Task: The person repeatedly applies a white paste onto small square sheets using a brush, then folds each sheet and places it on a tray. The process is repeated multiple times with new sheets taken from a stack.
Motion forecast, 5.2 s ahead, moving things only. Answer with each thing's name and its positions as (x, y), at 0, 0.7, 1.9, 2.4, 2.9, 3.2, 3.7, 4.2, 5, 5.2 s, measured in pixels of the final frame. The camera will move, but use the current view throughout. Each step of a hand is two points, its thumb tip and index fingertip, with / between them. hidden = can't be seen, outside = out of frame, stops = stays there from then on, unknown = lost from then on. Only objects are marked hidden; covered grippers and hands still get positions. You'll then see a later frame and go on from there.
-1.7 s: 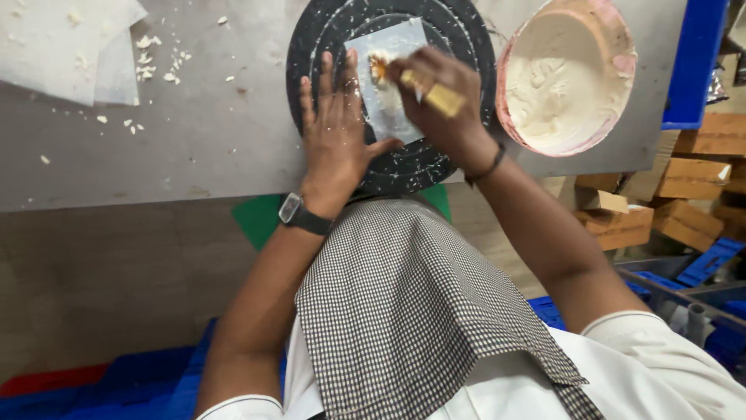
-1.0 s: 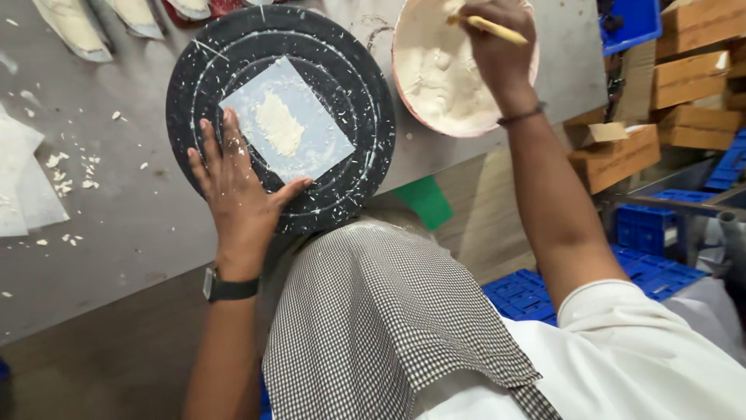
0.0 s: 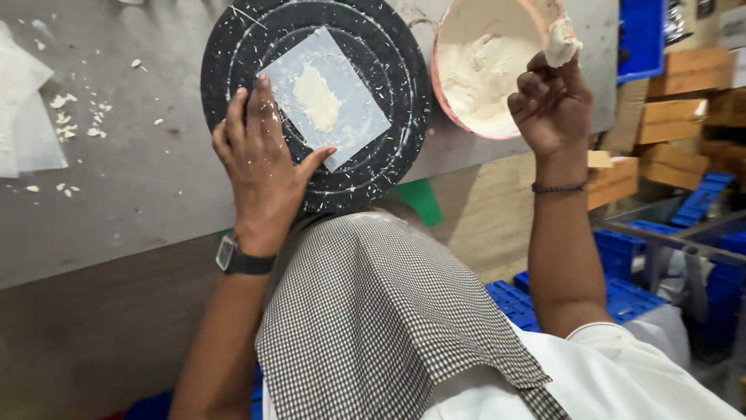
wooden-handled brush: (563, 43) (360, 67) (560, 46) (612, 85) (613, 79) (613, 75) (558, 41) (459, 55) (366, 89) (402, 50)
left hand: (336, 152)/(263, 81) (351, 156)/(272, 67) (333, 167)/(258, 75) (328, 168)/(251, 77) (328, 168)/(251, 78) (330, 167)/(253, 80) (336, 160)/(265, 73) (340, 153)/(288, 68) (348, 158)/(273, 65) (349, 158)/(273, 66)
right hand: (577, 55)/(558, 63) (334, 67)/(336, 65) (511, 54)/(514, 48) (560, 51)/(571, 43) unknown

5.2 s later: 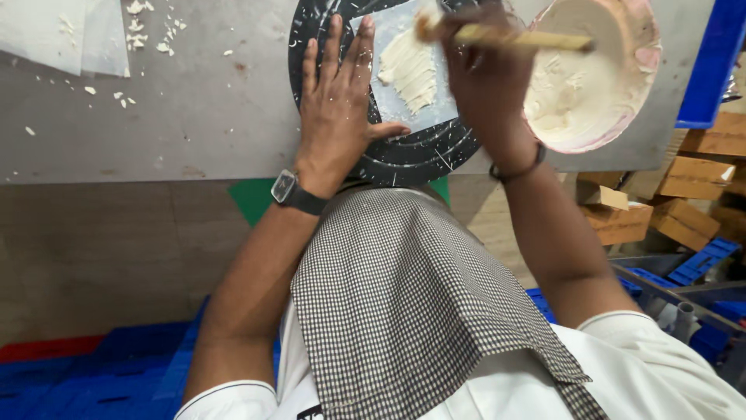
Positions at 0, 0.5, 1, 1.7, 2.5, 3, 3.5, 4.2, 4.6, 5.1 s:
wooden-handled brush: (504, 36) (497, 66) (554, 64) (546, 89) (503, 23) (525, 52) (559, 60) (696, 103) (683, 124) (696, 104)
left hand: (406, 135)/(362, 23) (403, 135)/(362, 26) (402, 136)/(362, 25) (401, 127)/(393, 9) (405, 132)/(367, 14) (404, 133)/(365, 14) (398, 135)/(365, 17) (359, 30)/(357, 0) (361, 35)/(359, 8) (373, 26)/(370, 2)
right hand: (434, 40)/(437, 43) (438, 60)/(440, 60) (478, 50)/(479, 50) (465, 80)/(474, 74) (443, 46)/(441, 44) (454, 59)/(451, 64) (492, 53)/(501, 59) (681, 116)/(676, 119) (634, 98)/(637, 94) (622, 69)/(632, 66)

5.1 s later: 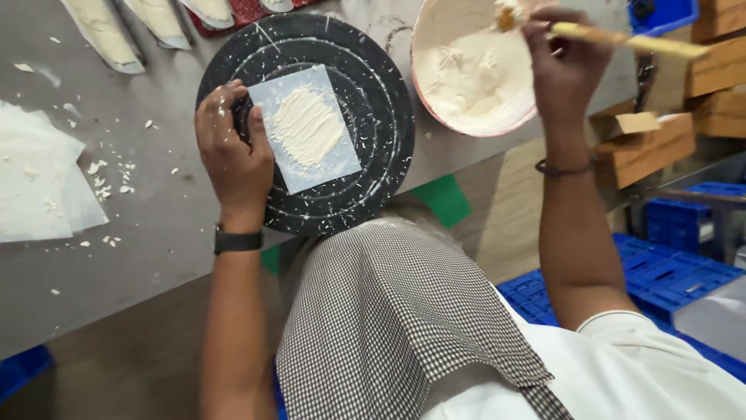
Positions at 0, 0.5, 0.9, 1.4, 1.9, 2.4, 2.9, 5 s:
wooden-handled brush: (600, 36) (554, 72) (528, 39) (452, 22) outside (576, 58) stops
left hand: (255, 109)/(243, 93) (266, 113)/(252, 97) (315, 170)/(245, 93) (324, 180)/(242, 99) (261, 112)/(244, 93) (266, 119)/(248, 99) (267, 109)/(254, 93) (273, 148)/(270, 144)
right hand: (512, 36)/(518, 29) (518, 51)/(523, 41) (462, 53)/(461, 46) (358, 38)/(371, 40) outside/(594, 5) (576, 60)/(590, 52) (390, 148)/(391, 125) unknown

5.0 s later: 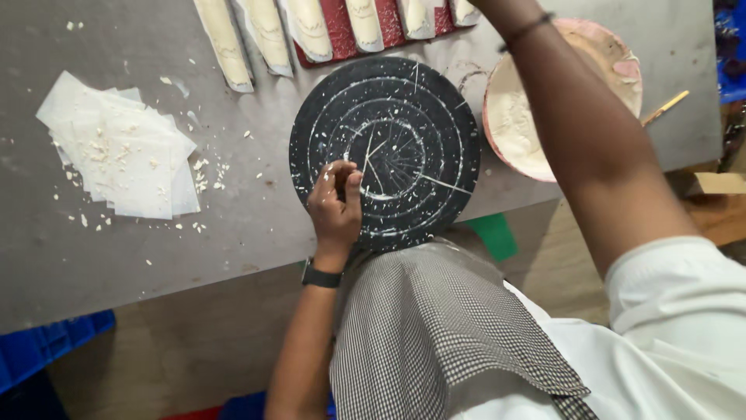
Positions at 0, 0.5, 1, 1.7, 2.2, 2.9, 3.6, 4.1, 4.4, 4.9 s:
wooden-handled brush: (662, 110) (662, 110) (662, 110) (662, 110) (662, 110) (662, 110) (662, 110) (662, 110) (637, 126) (615, 120)
translucent square sheet: hidden hidden hidden hidden hidden (121, 173) (393, 155) stops
left hand: (355, 172)/(352, 168) (355, 171)/(352, 173) (353, 173)/(352, 177) (322, 173)/(323, 173) (180, 175)/(188, 176) (89, 193)/(68, 194) (371, 209)/(350, 188) (343, 164)/(324, 142) (334, 168)/(320, 151) (346, 171)/(333, 155)

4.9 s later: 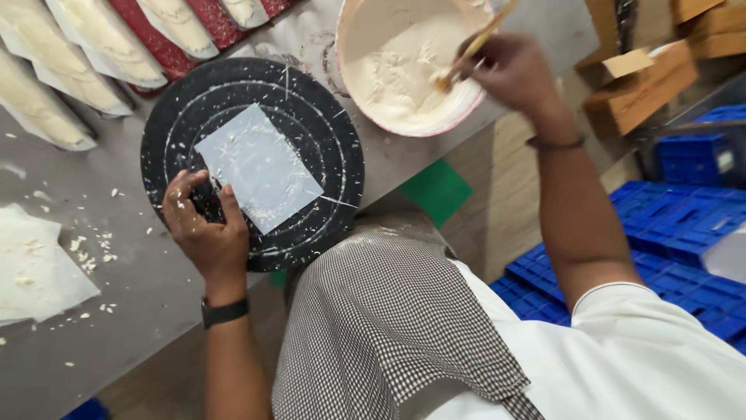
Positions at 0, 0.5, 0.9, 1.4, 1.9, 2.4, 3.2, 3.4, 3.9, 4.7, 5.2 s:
wooden-handled brush: (480, 39) (468, 100) (543, 22) (340, 98) (271, 152) (294, 158) (481, 12) (450, 83) (535, 63) (552, 56) (364, 113)
left hand: (226, 188)/(201, 178) (235, 185)/(217, 179) (238, 185)/(217, 180) (305, 202)/(214, 140) (316, 194)/(216, 143) (312, 194)/(213, 144) (304, 212)/(211, 153) (301, 216)/(203, 160) (291, 218)/(197, 157) (294, 214)/(199, 159) (309, 203)/(216, 146)
right hand: (458, 63)/(461, 58) (446, 82)/(446, 80) (518, 11)/(511, 5) (301, 142)/(304, 132) (263, 144)/(261, 143) (284, 152)/(284, 156) (444, 41)/(447, 35) (440, 95)/(440, 86) (474, 50)/(482, 39) (496, 49)/(505, 32) (321, 139)/(320, 132)

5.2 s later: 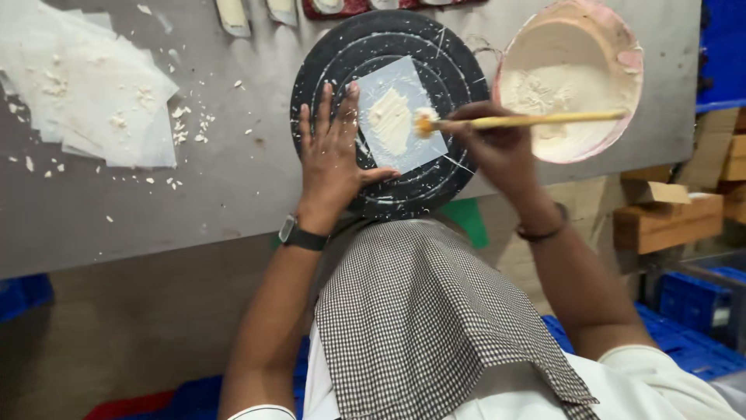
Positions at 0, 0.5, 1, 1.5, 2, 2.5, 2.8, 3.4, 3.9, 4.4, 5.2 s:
wooden-handled brush: (521, 120) (431, 158) (419, 128) (649, 83) (566, 135) (657, 114) (581, 91) (432, 90) (434, 132) (611, 62) (618, 156)
left hand: (399, 180)/(349, 91) (400, 178)/(356, 86) (405, 175)/(353, 89) (406, 193)/(347, 105) (377, 193)/(351, 144) (376, 154)/(325, 99) (398, 163)/(340, 94) (401, 175)/(346, 86) (393, 177)/(345, 82) (385, 180)/(343, 81) (377, 185)/(331, 87)
right hand: (454, 127)/(455, 121) (417, 127)/(419, 132) (396, 101)/(400, 100) (582, 72)/(590, 63) (554, 131)/(555, 128) (644, 94)/(643, 83) (521, 88)/(518, 81) (394, 95)/(399, 92) (401, 123)/(405, 120) (527, 58)/(551, 53) (583, 131)/(582, 125)

